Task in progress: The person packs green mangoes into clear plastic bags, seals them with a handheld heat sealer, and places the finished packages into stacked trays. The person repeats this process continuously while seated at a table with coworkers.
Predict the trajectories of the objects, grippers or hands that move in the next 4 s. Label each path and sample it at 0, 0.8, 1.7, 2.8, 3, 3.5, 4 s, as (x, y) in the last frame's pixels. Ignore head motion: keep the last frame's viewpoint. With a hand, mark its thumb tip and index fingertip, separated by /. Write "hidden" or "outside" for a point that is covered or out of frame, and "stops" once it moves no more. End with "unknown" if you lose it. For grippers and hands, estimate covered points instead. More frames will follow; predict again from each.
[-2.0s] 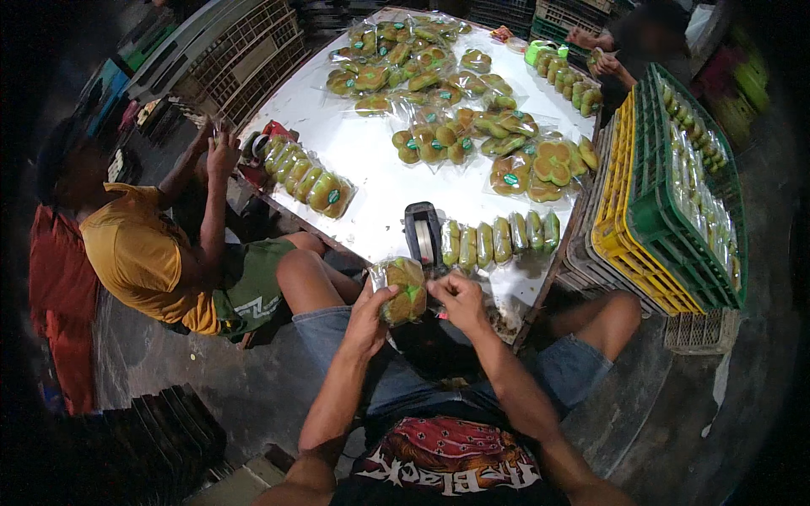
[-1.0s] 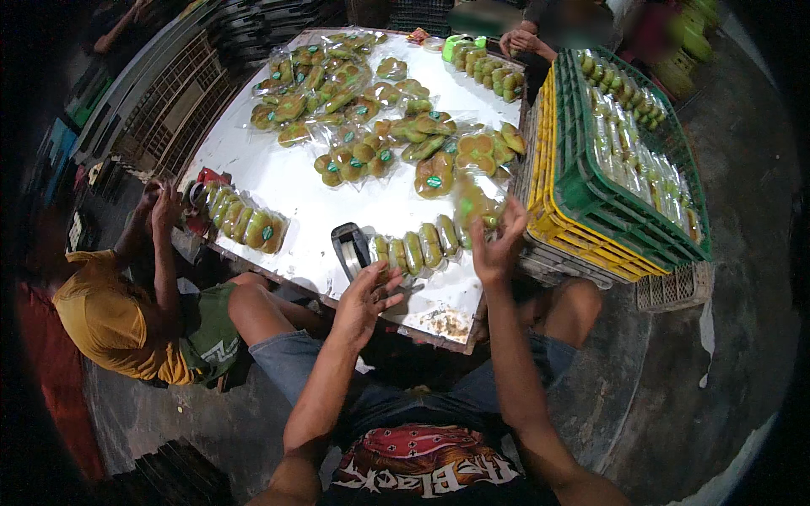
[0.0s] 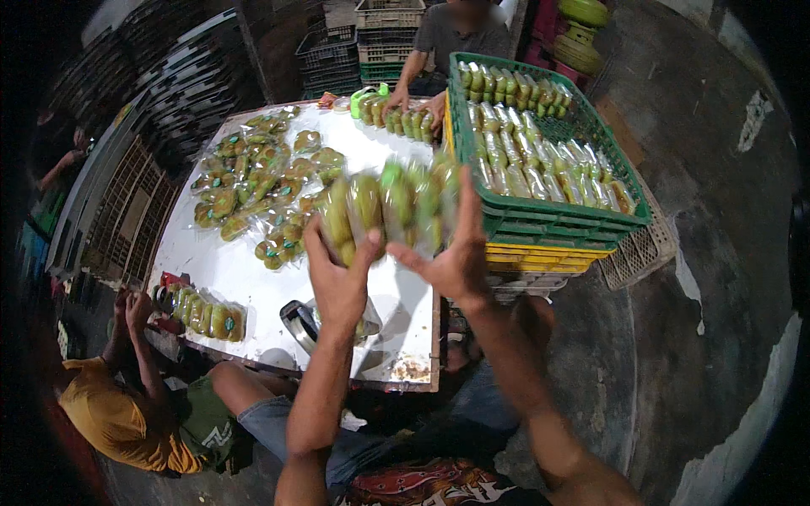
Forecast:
bunch of sealed green packages: (386, 209) (565, 132) (561, 132) hidden hidden hidden hidden
bunch of sealed green packages: (215, 319) (215, 319) (215, 319) (226, 323) (223, 329) (233, 319) (374, 49)
left hand: (374, 231)/(332, 214) (545, 130)/(538, 119) (553, 225)/(573, 170) (208, 313)/(199, 312) (208, 312)/(190, 307) (222, 308)/(216, 307) (364, 74)/(302, 38)
right hand: (393, 247)/(469, 170) (568, 124)/(576, 118) (568, 132)/(574, 128) (240, 334)/(256, 335) (238, 331)/(253, 329) (242, 325)/(249, 315) (380, 83)/(456, 42)

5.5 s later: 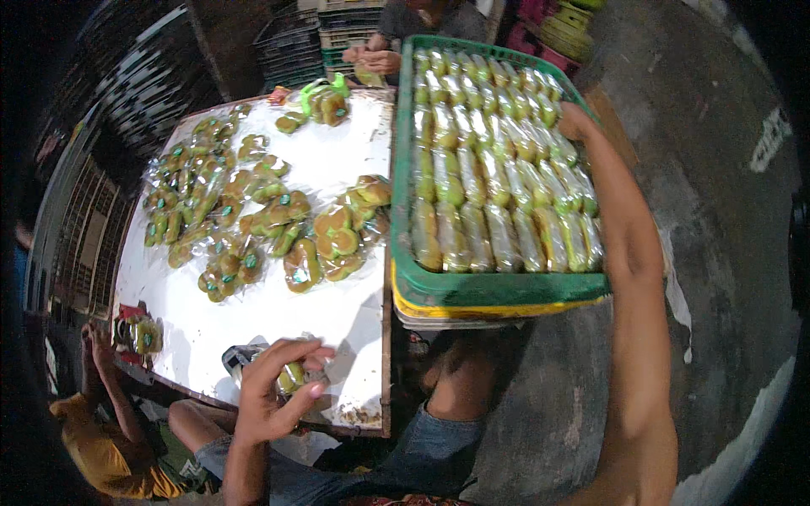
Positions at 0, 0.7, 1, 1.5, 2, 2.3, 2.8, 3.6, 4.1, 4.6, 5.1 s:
bagged green flower-shaped item: (301, 264) (301, 264) (310, 262) (256, 408) (272, 413) (290, 452) (284, 443) (270, 452) (284, 457) (267, 440) (240, 433)
left hand: (319, 381)/(314, 343) (251, 393)/(244, 373) (243, 393)/(247, 372) (239, 392)/(249, 380) (268, 415)/(271, 392) (268, 430)/(294, 422) (268, 424)/(282, 415) (280, 435)/(275, 422) (267, 427)/(271, 429) (255, 430)/(251, 421) (232, 431)/(236, 415)
right hand: (547, 116)/(549, 99) (322, 243)/(325, 193) (317, 286)/(305, 267) (285, 417)/(274, 380) (290, 429)/(300, 391) (287, 421)/(294, 419) (289, 408)/(296, 410) (276, 424)/(257, 407) (276, 429)/(280, 424) (271, 441)/(277, 420) (278, 412)/(293, 412)

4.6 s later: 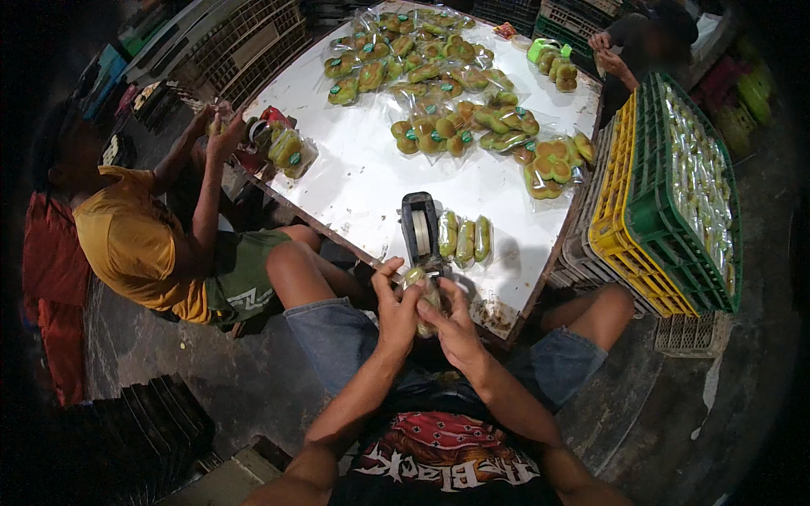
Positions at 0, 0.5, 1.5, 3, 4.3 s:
bagged green flower-shaped item: (421, 297) (392, 278) (511, 226) (500, 231) (500, 231)
bagged green flower-shaped item: (552, 159) (552, 159) (552, 159) (474, 305) (458, 299)
left hand: (413, 282)/(409, 272) (386, 272)/(390, 260) (455, 204)/(456, 204) (471, 307)/(478, 289) (447, 260)/(437, 238)
right hand: (427, 300)/(432, 284) (426, 279)/(435, 287) (506, 241)/(529, 229) (501, 264)/(492, 263) (468, 280)/(458, 265)

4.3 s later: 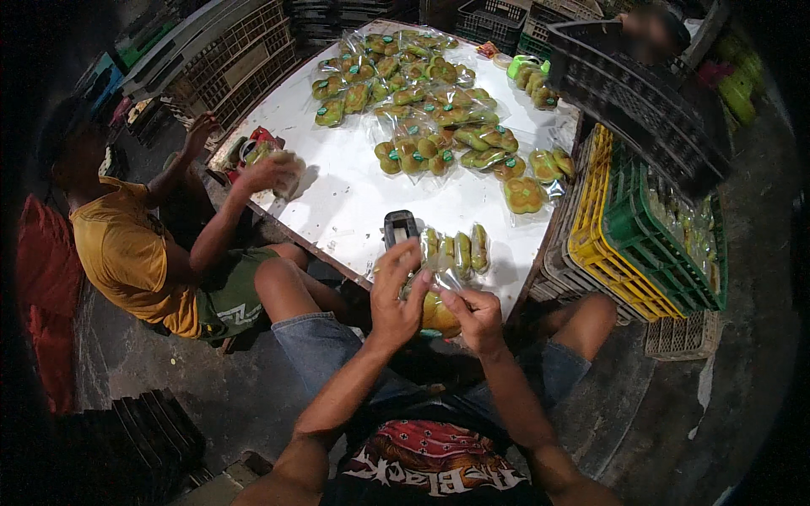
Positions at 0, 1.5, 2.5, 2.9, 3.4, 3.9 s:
bagged green flower-shaped item: (437, 310) (401, 302) (431, 311) (501, 241) stops
bagged green flower-shaped item: (411, 153) (411, 153) (411, 153) (411, 153) (423, 168) (491, 323)
left hand: (426, 274)/(416, 253) (383, 294)/(394, 283) (417, 279)/(432, 290) (421, 175)/(405, 172) (412, 183)/(400, 189) (413, 303)/(430, 303)
right hand: (448, 293)/(438, 279) (414, 277)/(418, 282) (437, 306)/(445, 278) (489, 247)/(511, 241) (500, 238)/(502, 232) (456, 286)/(462, 297)

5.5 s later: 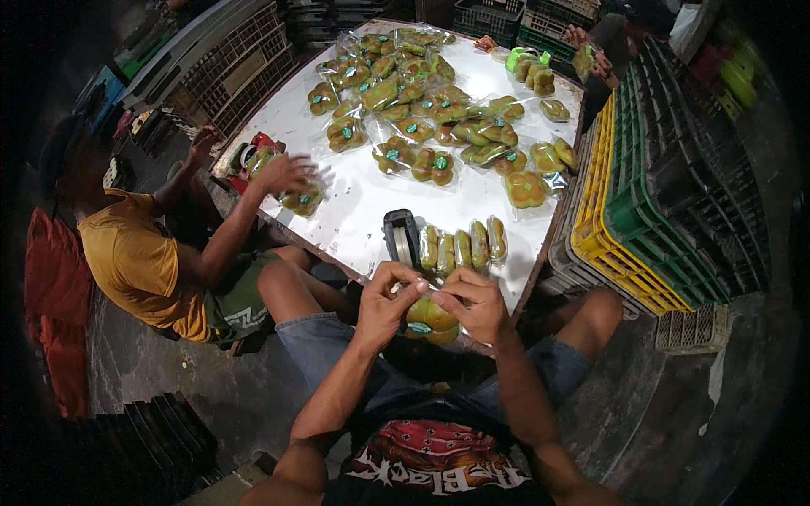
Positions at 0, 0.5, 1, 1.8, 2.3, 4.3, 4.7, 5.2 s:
bagged green flower-shaped item: (432, 318) (401, 312) (379, 288) (420, 294) (428, 300) (514, 240) stops
bagged green flower-shaped item: (433, 166) (433, 166) (433, 166) (433, 166) (433, 166) (441, 164) (468, 170) (447, 298)
left hand: (425, 282)/(425, 288) (399, 287)/(385, 277) (372, 281)/(376, 267) (425, 306)/(425, 274) (437, 322)/(435, 282) (459, 181)/(437, 171) (462, 197)/(456, 159) (435, 255)/(443, 256)
right hand: (439, 294)/(443, 288) (410, 311)/(411, 295) (409, 281)/(415, 286) (483, 274)/(455, 280) (458, 297)/(436, 300) (515, 254)/(528, 239) (525, 237)/(531, 232) (471, 261)/(468, 264)

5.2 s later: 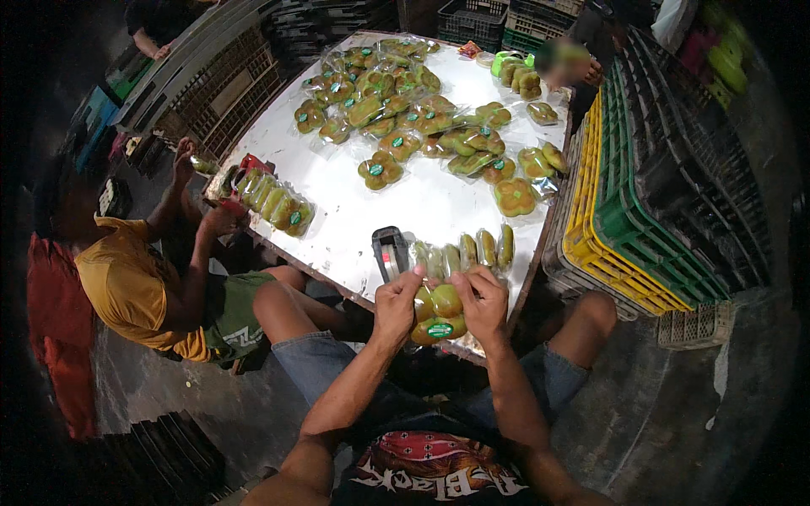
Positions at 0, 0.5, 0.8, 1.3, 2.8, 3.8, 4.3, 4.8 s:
bagged green flower-shaped item: (437, 314) (416, 328) (423, 327) (423, 332) (374, 308) (405, 306) (404, 317) (401, 315)
left hand: (421, 272)/(431, 272) (401, 282)/(425, 287) (408, 291)/(403, 272) (428, 313)/(422, 317) (380, 312)/(376, 290) (427, 329)/(402, 284) (418, 336)/(413, 299) (411, 335)/(404, 297)
right hand: (458, 276)/(456, 280) (447, 290)/(462, 267) (435, 294)/(424, 293) (438, 298)/(437, 292) (424, 313)/(435, 316) (416, 306)/(431, 300) (424, 339)/(423, 328) (438, 312)/(425, 312)

